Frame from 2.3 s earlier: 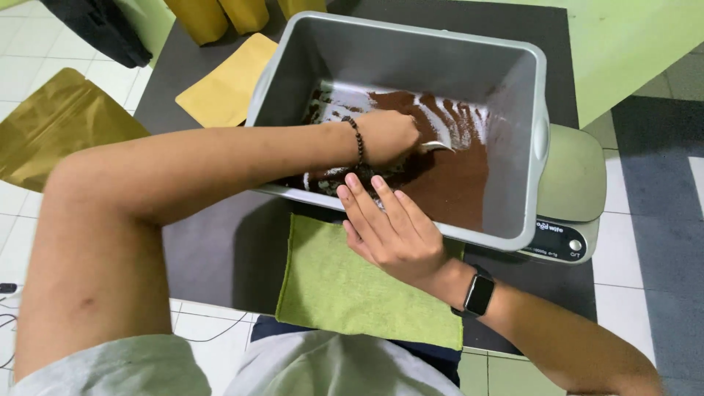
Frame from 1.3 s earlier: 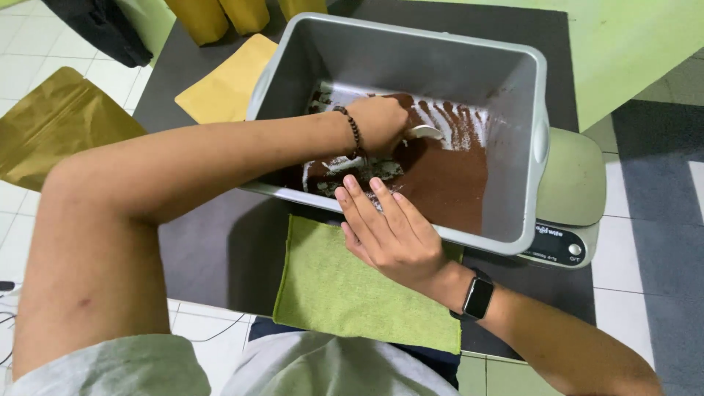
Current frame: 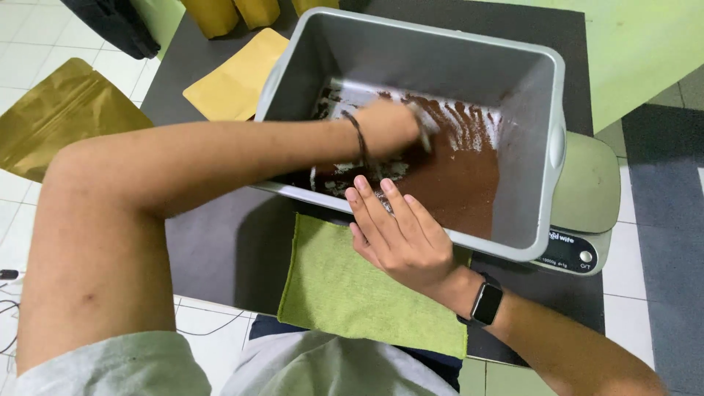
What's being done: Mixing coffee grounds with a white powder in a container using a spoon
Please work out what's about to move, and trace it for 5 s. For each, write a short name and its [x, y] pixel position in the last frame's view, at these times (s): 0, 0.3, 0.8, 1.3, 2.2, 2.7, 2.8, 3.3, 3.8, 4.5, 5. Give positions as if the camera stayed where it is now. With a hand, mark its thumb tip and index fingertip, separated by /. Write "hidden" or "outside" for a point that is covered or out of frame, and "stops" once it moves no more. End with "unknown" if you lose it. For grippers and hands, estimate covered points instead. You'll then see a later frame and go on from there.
small white spoon: [424, 124] [415, 85] [460, 129] [464, 152] [470, 195] [478, 176] [468, 176] [472, 164] [480, 147] [486, 115] [478, 145]
left hand: [402, 129]/[397, 137] [396, 101]/[395, 102] [439, 127]/[433, 130] [399, 158]/[389, 166] [474, 182]/[461, 160] [479, 161]/[467, 151] [475, 161]/[465, 151] [478, 148]/[464, 142] [479, 133]/[468, 128] [464, 110]/[456, 116] [462, 114]/[449, 119]

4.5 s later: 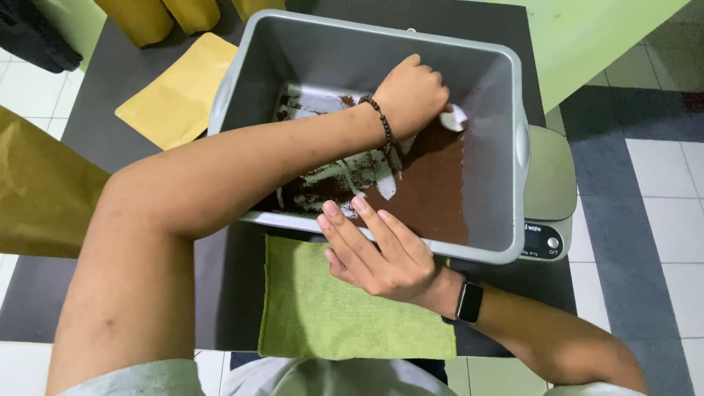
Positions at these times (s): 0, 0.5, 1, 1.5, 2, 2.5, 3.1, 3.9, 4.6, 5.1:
small white spoon: [451, 116] [446, 146] [438, 203] [444, 184] [448, 160] [449, 127] [430, 148] [443, 186] [448, 150] [456, 112]
left hand: [429, 111]/[421, 118] [428, 116]/[416, 122] [447, 185]/[427, 168] [442, 156]/[425, 161] [441, 134]/[426, 143] [435, 112]/[423, 117] [431, 139]/[415, 133] [446, 155]/[435, 153] [440, 128]/[425, 138] [431, 107]/[422, 113]

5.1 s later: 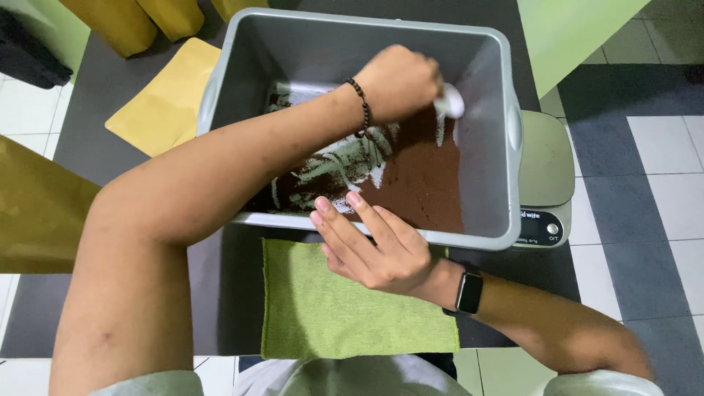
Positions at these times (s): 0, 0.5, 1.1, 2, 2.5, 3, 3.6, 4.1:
small white spoon: [449, 100] [434, 150] [416, 208] [443, 162] [445, 142] [445, 117] [427, 81] [404, 136]
left hand: [423, 96]/[414, 104] [408, 169]/[379, 167] [427, 193]/[402, 177] [451, 147]/[431, 136] [438, 120]/[426, 126] [431, 103]/[419, 106] [412, 72]/[402, 82] [397, 131]/[380, 124]
right hand: [326, 246]/[316, 209] [340, 250]/[327, 214] [344, 247]/[328, 213] [335, 243]/[321, 210] [335, 243]/[321, 209] [336, 247]/[322, 209] [341, 256]/[324, 219] [342, 255]/[328, 216]

